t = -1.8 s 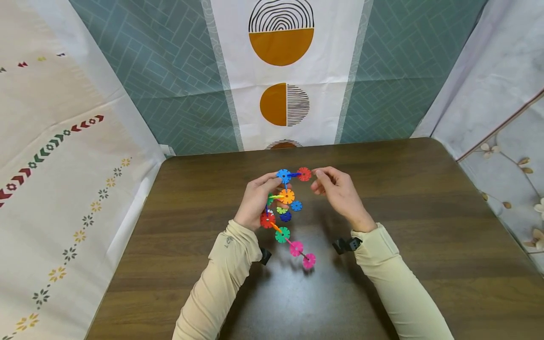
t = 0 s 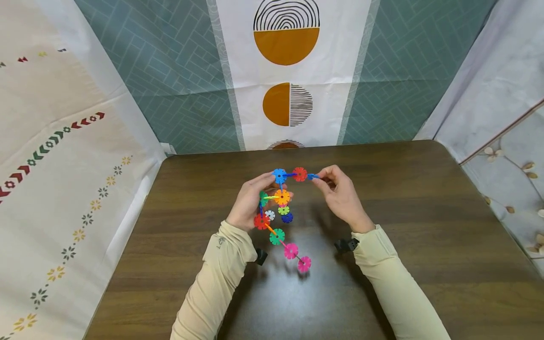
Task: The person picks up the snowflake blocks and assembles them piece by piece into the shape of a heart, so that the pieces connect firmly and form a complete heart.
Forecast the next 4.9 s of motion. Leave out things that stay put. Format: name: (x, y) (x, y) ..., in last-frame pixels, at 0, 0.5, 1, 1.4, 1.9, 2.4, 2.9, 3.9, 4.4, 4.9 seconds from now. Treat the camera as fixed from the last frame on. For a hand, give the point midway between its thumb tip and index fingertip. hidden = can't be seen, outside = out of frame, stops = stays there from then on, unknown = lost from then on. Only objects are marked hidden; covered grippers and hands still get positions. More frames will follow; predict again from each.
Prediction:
multicolored snowflake block chain: (281, 197) (282, 197) (283, 197) (284, 198) (284, 197) (284, 202) (286, 210) (294, 213) stops
light blue snowflake block: (313, 177) (315, 174) (316, 174) (316, 176) (313, 179) (315, 188) (320, 200) (321, 187) stops
left hand: (276, 175) (276, 176) (279, 178) (279, 178) (278, 178) (281, 183) (288, 190) (295, 181) (295, 183) (294, 187)
right hand: (313, 180) (315, 175) (317, 176) (316, 178) (313, 183) (310, 184) (314, 198) (312, 184) stops

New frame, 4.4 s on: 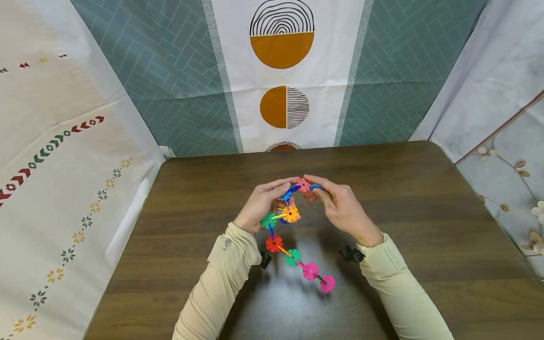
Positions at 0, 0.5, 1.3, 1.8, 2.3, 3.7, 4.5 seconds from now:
multicolored snowflake block chain: (291, 214) (290, 215) (294, 214) (275, 210) (276, 213) (272, 215) (273, 216)
light blue snowflake block: (315, 187) (314, 188) (316, 188) (290, 181) stops
dark blue snowflake block: (284, 218) (284, 218) (284, 218) (284, 218) (286, 217) (295, 192) (301, 186)
left hand: (291, 183) (290, 187) (294, 186) (272, 179) (274, 185) (274, 176) (279, 178)
right hand: (306, 186) (305, 187) (306, 184) (297, 201) (281, 219) (294, 193) (299, 184)

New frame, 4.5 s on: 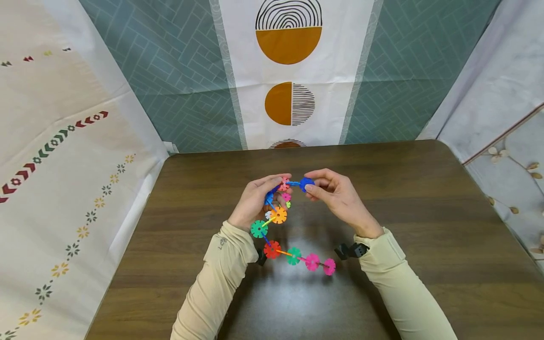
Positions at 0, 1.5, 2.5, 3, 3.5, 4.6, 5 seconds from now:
multicolored snowflake block chain: (278, 215) (287, 227) (267, 221) (272, 220) (275, 223) (273, 224) (276, 227)
light blue snowflake block: (293, 183) (286, 191) (261, 184) (265, 184) (269, 187) (268, 187) (271, 191)
dark blue snowflake block: (307, 185) (296, 186) (268, 176) (273, 176) (276, 179) (275, 181) (280, 185)
pink snowflake block: (286, 196) (286, 196) (286, 196) (286, 196) (285, 197) (309, 183) (314, 180)
left hand: (284, 177) (289, 187) (264, 175) (267, 175) (271, 178) (272, 176) (276, 179)
right hand: (304, 183) (297, 185) (300, 192) (286, 193) (283, 198) (306, 184) (312, 183)

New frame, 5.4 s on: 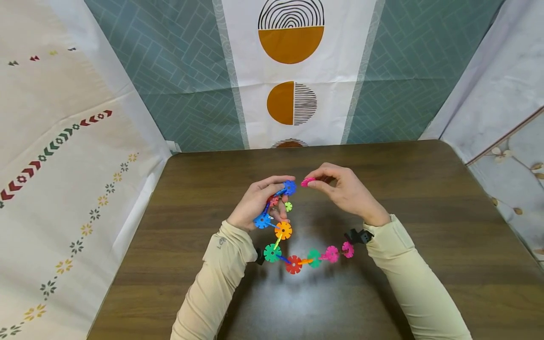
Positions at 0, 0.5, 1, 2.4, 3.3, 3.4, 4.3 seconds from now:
light blue snowflake block: (280, 194) (284, 195) (284, 195) (277, 197) (264, 200) (265, 200) hidden
dark blue snowflake block: (289, 188) (293, 190) (292, 190) (285, 190) (272, 193) stops
pink snowflake block: (308, 181) (305, 183) (303, 183) (294, 184) (280, 182) stops
left hand: (286, 182) (290, 185) (290, 186) (288, 180) (275, 180) (276, 181) (280, 185)
right hand: (306, 186) (303, 187) (301, 187) (292, 187) (287, 196) (286, 201) (285, 208)

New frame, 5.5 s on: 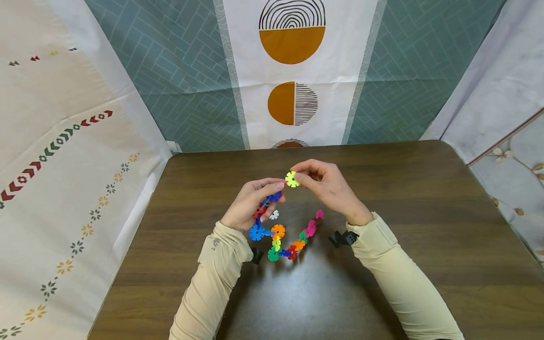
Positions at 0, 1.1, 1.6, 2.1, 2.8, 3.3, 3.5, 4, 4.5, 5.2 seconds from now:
lime green snowflake block: (292, 178) (281, 177) (281, 180) (282, 181) (281, 182) (281, 182) (281, 181) (283, 181) (285, 181) (281, 179)
white snowflake block: (274, 214) (274, 214) (274, 214) (280, 215) (284, 212) (292, 184) (295, 173) (293, 172) (293, 173) (289, 170)
right hand: (291, 175) (286, 171) (276, 211) (280, 219) (282, 211) (288, 185) (294, 173) (293, 170) (291, 172) (299, 166)

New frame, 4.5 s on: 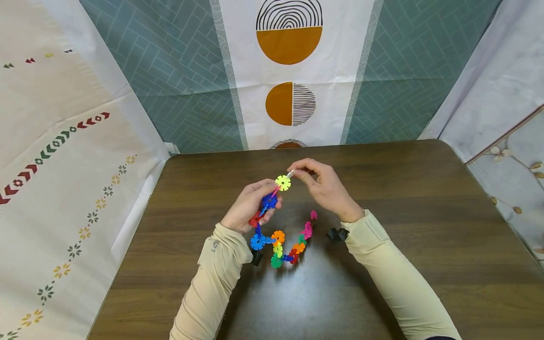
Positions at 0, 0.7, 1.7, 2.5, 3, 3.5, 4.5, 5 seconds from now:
multicolored snowflake block chain: (278, 237) (278, 234) (281, 225) (290, 226) (293, 228) stops
light blue snowflake block: (264, 211) (261, 209) (258, 206) (267, 215) (270, 218) stops
dark blue snowflake block: (269, 201) (267, 199) (262, 196) (270, 203) (274, 209) stops
pink snowflake block: (276, 191) (273, 190) (266, 185) (274, 194) (279, 200) stops
lime green snowflake block: (283, 182) (278, 180) (270, 174) (279, 184) (284, 189) (286, 190) stops
white snowflake block: (291, 174) (287, 171) (275, 163) (284, 172) (290, 178) (293, 181) stops
left hand: (277, 187) (274, 185) (267, 182) (277, 178) (288, 181) stops
right hand: (289, 173) (297, 167) (305, 182) (306, 168) (304, 166) (301, 167) (295, 171) (299, 166)

